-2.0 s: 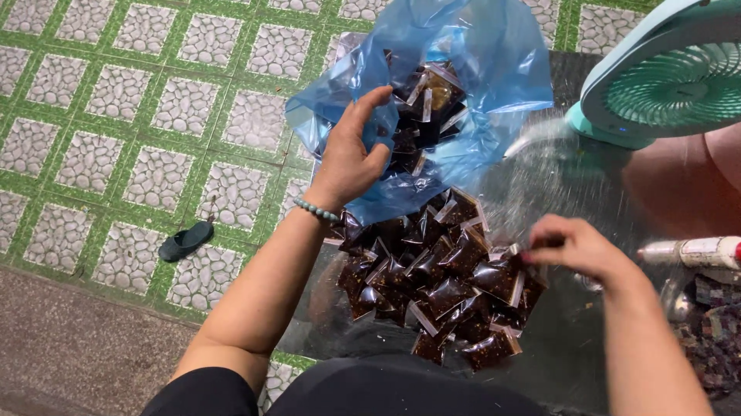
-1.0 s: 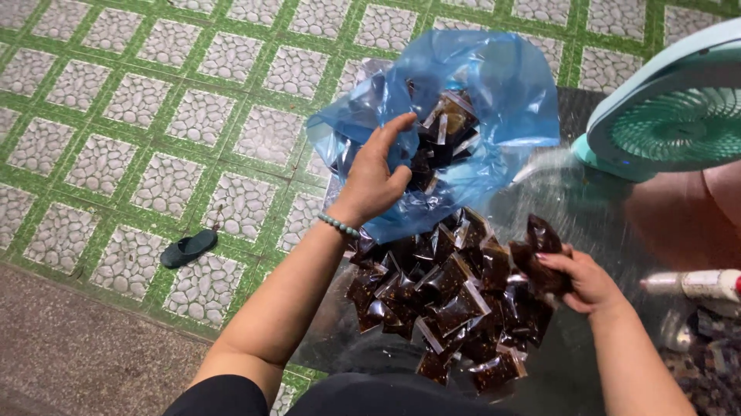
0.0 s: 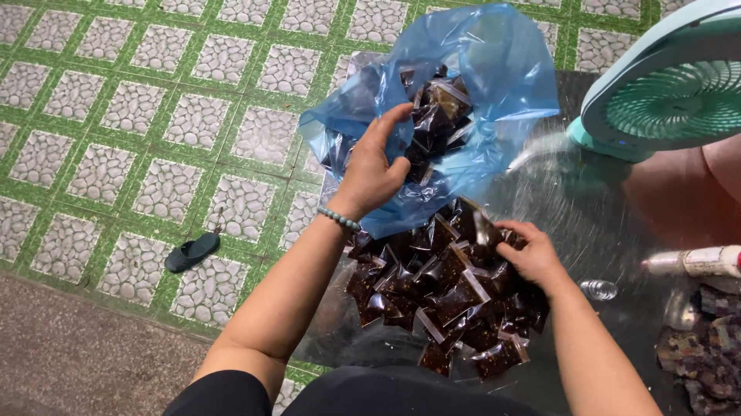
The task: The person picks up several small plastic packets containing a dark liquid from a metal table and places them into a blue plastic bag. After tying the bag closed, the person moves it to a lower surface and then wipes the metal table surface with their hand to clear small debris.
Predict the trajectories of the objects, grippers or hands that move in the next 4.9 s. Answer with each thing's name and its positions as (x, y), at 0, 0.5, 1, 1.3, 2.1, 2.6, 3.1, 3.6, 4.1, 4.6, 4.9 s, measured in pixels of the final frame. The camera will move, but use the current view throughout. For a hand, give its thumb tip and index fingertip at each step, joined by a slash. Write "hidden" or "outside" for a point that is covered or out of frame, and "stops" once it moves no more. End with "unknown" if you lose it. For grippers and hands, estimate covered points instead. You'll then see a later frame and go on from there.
blue plastic bag: (438, 113) (442, 116) (433, 117) (437, 118) (458, 127) (456, 126) (460, 126) (463, 129) (461, 128) (464, 129) (467, 127)
bunch of dark sauce packets: (496, 237) (446, 127) hidden hidden hidden hidden hidden hidden hidden hidden hidden
bunch of dark sauce packets: hidden hidden hidden hidden (522, 276) (536, 267) (555, 265) (471, 136) hidden hidden hidden
bunch of dark sauce packets: hidden hidden hidden hidden hidden hidden hidden (538, 293) (522, 282) (511, 282) (499, 278)
left hand: (397, 159)/(408, 106) (394, 159)/(406, 104) (391, 157)/(402, 102) (389, 153)/(397, 98) (416, 164)/(427, 113) (421, 163)/(434, 112) (420, 164)/(436, 113) (419, 161)/(431, 109) (420, 162)/(433, 112) stops
right hand: (499, 249)/(497, 225) (459, 110)/(465, 100) (453, 221)/(473, 183) (487, 213)/(497, 179) (523, 299)/(537, 264) (555, 275)/(555, 247) (548, 275)/(544, 256) (497, 181)/(502, 151) (518, 308)/(540, 277) (506, 299)/(510, 275) (495, 295)/(503, 274)

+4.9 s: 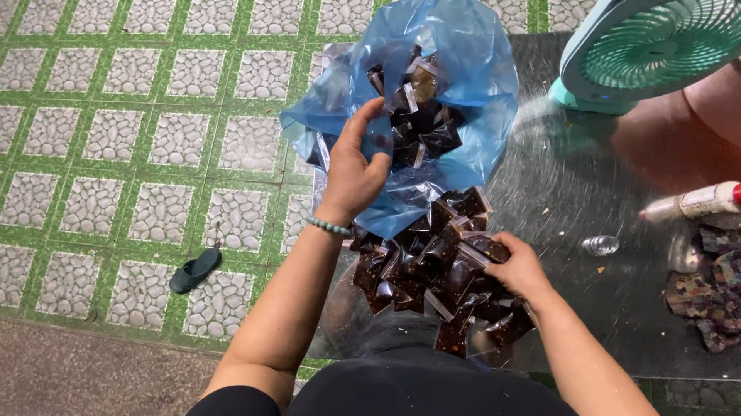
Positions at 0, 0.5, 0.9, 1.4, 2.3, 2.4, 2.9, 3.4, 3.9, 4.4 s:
blue plastic bag: (413, 106) (407, 111) (402, 115) (407, 125) (410, 126) (411, 120) (424, 125) (408, 126) (403, 126) (408, 123)
bunch of dark sauce packets: (484, 252) (553, 233) (416, 111) hidden hidden hidden hidden hidden hidden hidden
bunch of dark sauce packets: hidden hidden hidden hidden (478, 267) (491, 242) hidden hidden hidden hidden
bunch of dark sauce packets: hidden hidden hidden hidden hidden hidden hidden (468, 305) (542, 261) (497, 185)
left hand: (377, 153)/(379, 101) (370, 154)/(373, 99) (368, 156)/(369, 102) (375, 159)/(377, 107) (373, 161)/(377, 111) (374, 163)/(378, 111) (375, 162)/(379, 108) (382, 166)/(389, 114) stops
right hand: (483, 269)/(488, 247) (555, 228)/(551, 218) (430, 109)/(428, 96) (439, 298)/(431, 246) (482, 284)/(474, 260) (490, 252)/(485, 233) (468, 197)/(475, 160) (439, 317)/(483, 267) (534, 274)/(543, 256) (489, 188)/(482, 177)

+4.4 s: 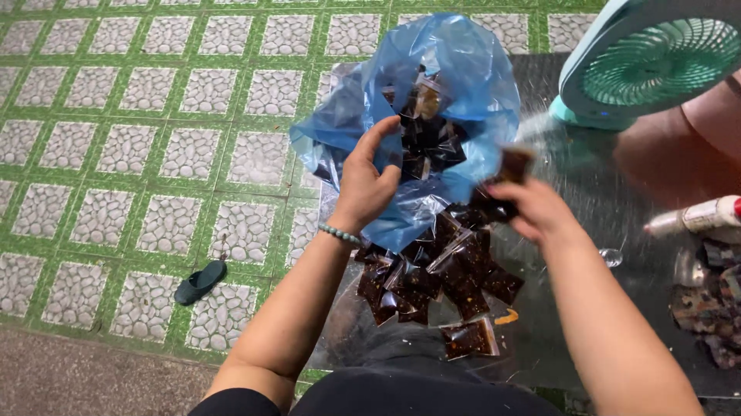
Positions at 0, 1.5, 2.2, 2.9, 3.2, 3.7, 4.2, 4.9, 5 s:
bunch of dark sauce packets: (492, 283) (515, 267) hidden hidden hidden hidden hidden hidden hidden
bunch of dark sauce packets: hidden hidden hidden (468, 238) (498, 268) (484, 315) (432, 97) hidden hidden
right hand: (495, 188)/(487, 178) (518, 267)/(507, 249) (460, 284)/(470, 231) (472, 250)/(482, 213) (494, 269)/(494, 250) (491, 329)/(486, 305) (449, 130)/(456, 115) (479, 273)/(470, 245) (495, 258)/(481, 237)

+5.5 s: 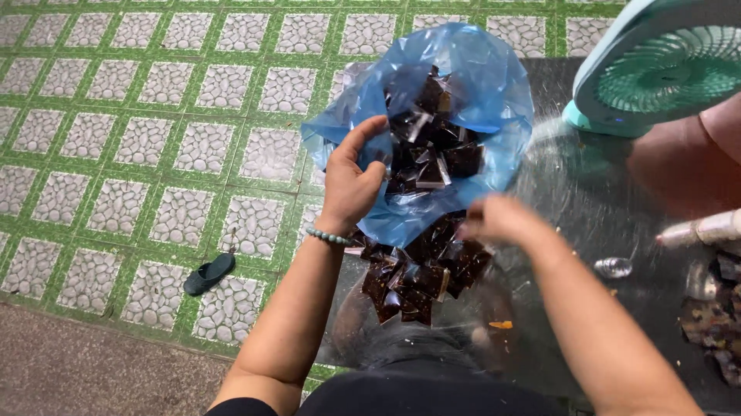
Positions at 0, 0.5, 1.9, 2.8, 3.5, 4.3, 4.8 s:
blue plastic bag: (428, 131) (426, 129) (423, 129) (425, 134) (426, 146) (430, 138) (426, 133)
bunch of dark sauce packets: (469, 266) (479, 262) (442, 119) hidden hidden hidden hidden
bunch of dark sauce packets: hidden hidden (440, 281) (452, 289) (434, 163) hidden hidden
bunch of dark sauce packets: hidden hidden hidden hidden (406, 310) (392, 295) (405, 298)
right hand: (459, 231)/(468, 203) (484, 289)/(476, 259) (465, 107)/(457, 97) (471, 293)/(465, 268) (458, 207)/(457, 183) (401, 307)/(381, 296) (425, 303)/(409, 292)

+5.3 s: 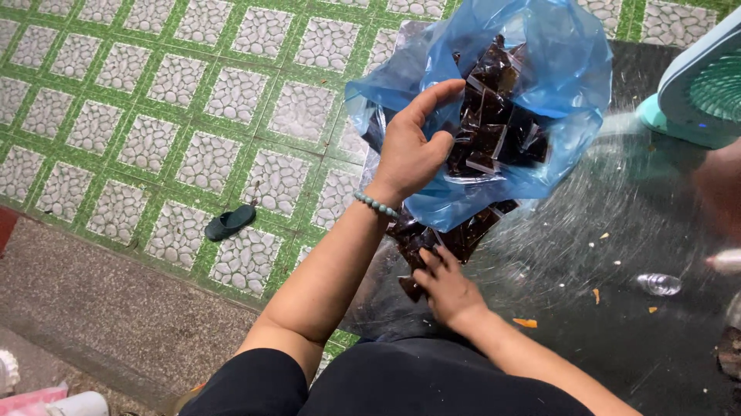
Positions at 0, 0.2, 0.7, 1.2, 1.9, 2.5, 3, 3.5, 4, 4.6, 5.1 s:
blue plastic bag: (489, 106) (497, 104) (496, 103) (496, 103) (494, 87) (492, 84) (493, 80) (491, 67) (508, 85) (498, 92) (467, 81)
bunch of dark sauce packets: (419, 277) (430, 276) (534, 207) hidden hidden hidden hidden hidden hidden hidden hidden
bunch of dark sauce packets: hidden hidden hidden (477, 229) (535, 121) hidden hidden hidden hidden hidden hidden
left hand: (440, 136)/(460, 85) (439, 134)/(459, 82) (439, 130)/(455, 76) (438, 129)/(454, 74) (445, 35)/outside (408, 22)/outside (409, 31)/outside outside (403, 46)/outside (389, 73)/(404, 9) outside
right hand: (436, 296)/(417, 273) (451, 295)/(428, 281) (552, 216)/(545, 193) (467, 230)/(482, 224) (548, 141)/(548, 139) (401, 225)/(403, 199) (476, 243)/(482, 229) (455, 189)/(493, 167) (530, 243)/(519, 214) (551, 150)/(547, 144) (526, 170)/(523, 170)

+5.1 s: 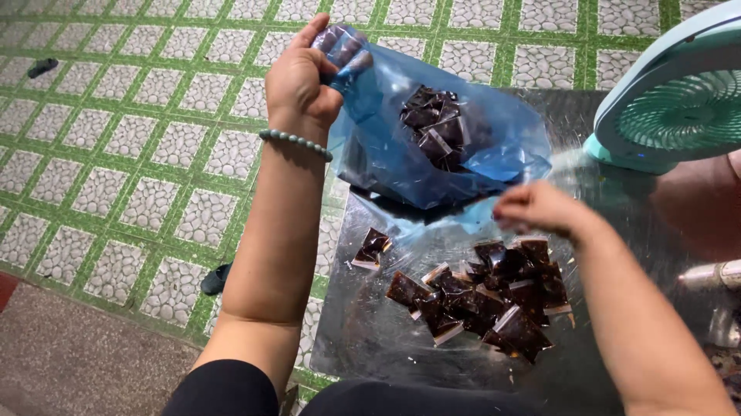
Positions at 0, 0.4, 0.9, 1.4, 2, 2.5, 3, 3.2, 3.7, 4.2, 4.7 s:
blue plastic bag: (438, 136) (453, 144) (456, 150) (446, 149) (427, 151) (435, 154) (438, 153) (438, 149) stops
bunch of dark sauce packets: (494, 257) (489, 247) (541, 213) (524, 210) (449, 154) hidden hidden hidden hidden hidden hidden
bunch of dark sauce packets: hidden hidden hidden hidden hidden hidden (523, 286) (530, 280) (534, 271) hidden hidden
bunch of dark sauce packets: hidden hidden hidden hidden hidden hidden hidden hidden (519, 322) (504, 289) (518, 293)
left hand: (332, 63)/(324, 13) (349, 111)/(355, 58) (375, 171)/(388, 122) (378, 171)/(387, 123) (386, 170)/(396, 126) (388, 167)/(397, 122) (389, 164)/(398, 120) stops
right hand: (499, 210)/(497, 209) (485, 267)/(489, 232) (552, 217)/(540, 202) (515, 226)/(533, 199) (475, 173)/(478, 153) (490, 262)/(504, 239) (471, 173)/(485, 136) (514, 267)/(535, 233) (534, 247)/(546, 249) (475, 306)/(492, 255) (504, 265)/(522, 244)

